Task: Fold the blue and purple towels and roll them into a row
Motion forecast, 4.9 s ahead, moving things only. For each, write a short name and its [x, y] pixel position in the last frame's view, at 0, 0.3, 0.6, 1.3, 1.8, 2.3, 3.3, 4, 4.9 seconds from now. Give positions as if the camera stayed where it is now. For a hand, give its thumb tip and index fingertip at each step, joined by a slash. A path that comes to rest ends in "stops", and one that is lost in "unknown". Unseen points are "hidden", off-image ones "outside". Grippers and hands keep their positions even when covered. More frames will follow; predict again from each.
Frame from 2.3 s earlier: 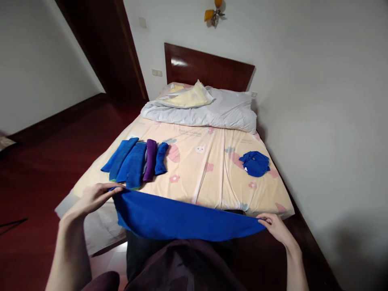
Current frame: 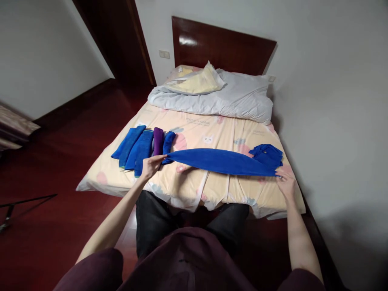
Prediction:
long royal blue towel: [221, 161] [217, 171] [217, 171] [214, 174] [213, 172] [213, 172] [216, 175] [215, 177] [211, 178]
left hand: [164, 159]/[166, 157] [171, 179]/[173, 179] [167, 184]/[171, 185] [168, 186]/[169, 186] [200, 177]/[201, 168] [187, 175]/[187, 166] [178, 160]/[175, 154] [179, 149]/[179, 149] [188, 159]/[184, 153]
right hand: [278, 177]/[275, 175] [265, 193]/[263, 191] [264, 196]/[260, 196] unknown

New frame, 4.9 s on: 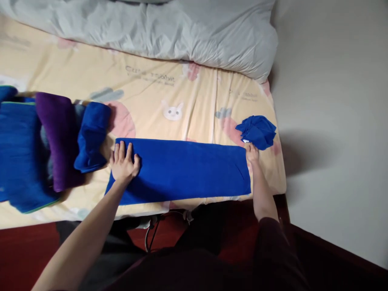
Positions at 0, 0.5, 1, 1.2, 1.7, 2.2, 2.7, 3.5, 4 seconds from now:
left hand: [138, 155]/[131, 143] [138, 155]/[131, 143] [138, 155]/[131, 143] [138, 155]/[130, 143] [138, 154]/[130, 143] [129, 182]/[121, 167] [173, 163]/[171, 150] [118, 203]/[113, 186] [110, 218]/[103, 201]

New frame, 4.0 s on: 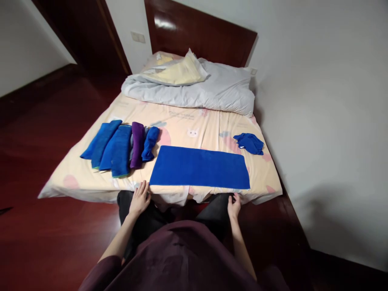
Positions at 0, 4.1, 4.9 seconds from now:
long royal blue towel: [201, 167] [203, 167] [200, 153]
left hand: [150, 193]/[149, 181] [205, 135]/[206, 134] [173, 127]/[173, 125]

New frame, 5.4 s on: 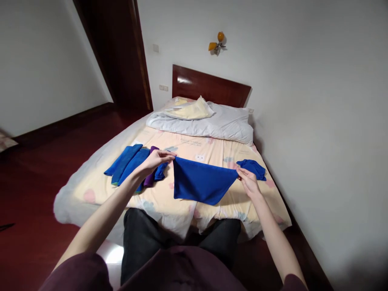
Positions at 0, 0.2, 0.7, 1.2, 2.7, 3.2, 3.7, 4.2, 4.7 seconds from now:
long royal blue towel: [202, 180] [200, 186] [200, 156] [193, 184] [193, 186] stops
left hand: [176, 158]/[176, 156] [178, 157]/[177, 155] [174, 149]/[176, 147] [171, 202]/[171, 199] [177, 185]/[174, 187] [182, 169]/[179, 169] [181, 167]/[181, 167] [180, 164]/[181, 165] [182, 168]/[181, 167]
right hand: [236, 170]/[236, 169] [231, 164]/[231, 164] [226, 156]/[227, 156] [210, 202]/[213, 204] [210, 189]/[215, 189] unknown

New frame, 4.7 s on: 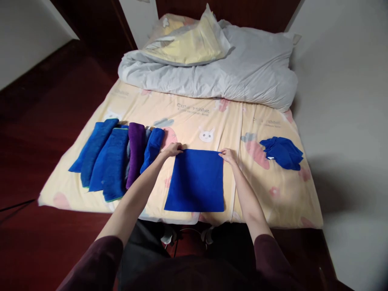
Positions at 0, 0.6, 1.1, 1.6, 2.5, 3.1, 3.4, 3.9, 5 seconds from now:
left hand: [182, 152]/[181, 150] [191, 157]/[191, 147] [196, 170]/[197, 159] [189, 191]/[188, 178] [165, 214]/[166, 200] [167, 202]/[169, 192] [170, 201]/[171, 192] [167, 204]/[171, 196] [168, 197]/[169, 195]
right hand: [219, 153]/[220, 153] [207, 162]/[209, 152] [203, 170]/[205, 160] [201, 190]/[204, 178] [224, 211]/[223, 200] [222, 209]/[223, 197] [222, 209]/[222, 198] [221, 209]/[221, 200] [220, 201]/[220, 199]

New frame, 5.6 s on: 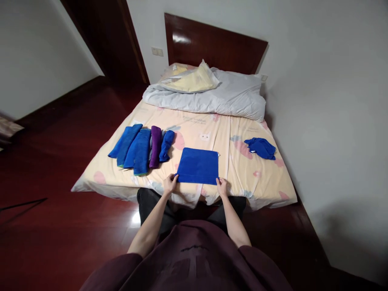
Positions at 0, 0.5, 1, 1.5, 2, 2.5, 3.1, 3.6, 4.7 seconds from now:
long royal blue towel: [198, 166] [198, 166] [198, 166] [199, 166] [198, 165] [199, 165] [198, 169] [198, 171] [197, 173]
left hand: [177, 175]/[177, 177] [177, 174]/[177, 176] [178, 173]/[176, 175] [181, 181]/[183, 173] [182, 184]/[186, 175] [184, 178]/[187, 176] [180, 184]/[183, 182] [180, 179]/[180, 179] [177, 180]/[177, 182]
right hand: [217, 178]/[217, 180] [217, 179]/[217, 181] [217, 177]/[216, 181] [215, 180]/[215, 174] [211, 185]/[209, 178] [210, 181]/[208, 177] [212, 185]/[210, 182] [213, 183]/[214, 180] [215, 181]/[216, 186]

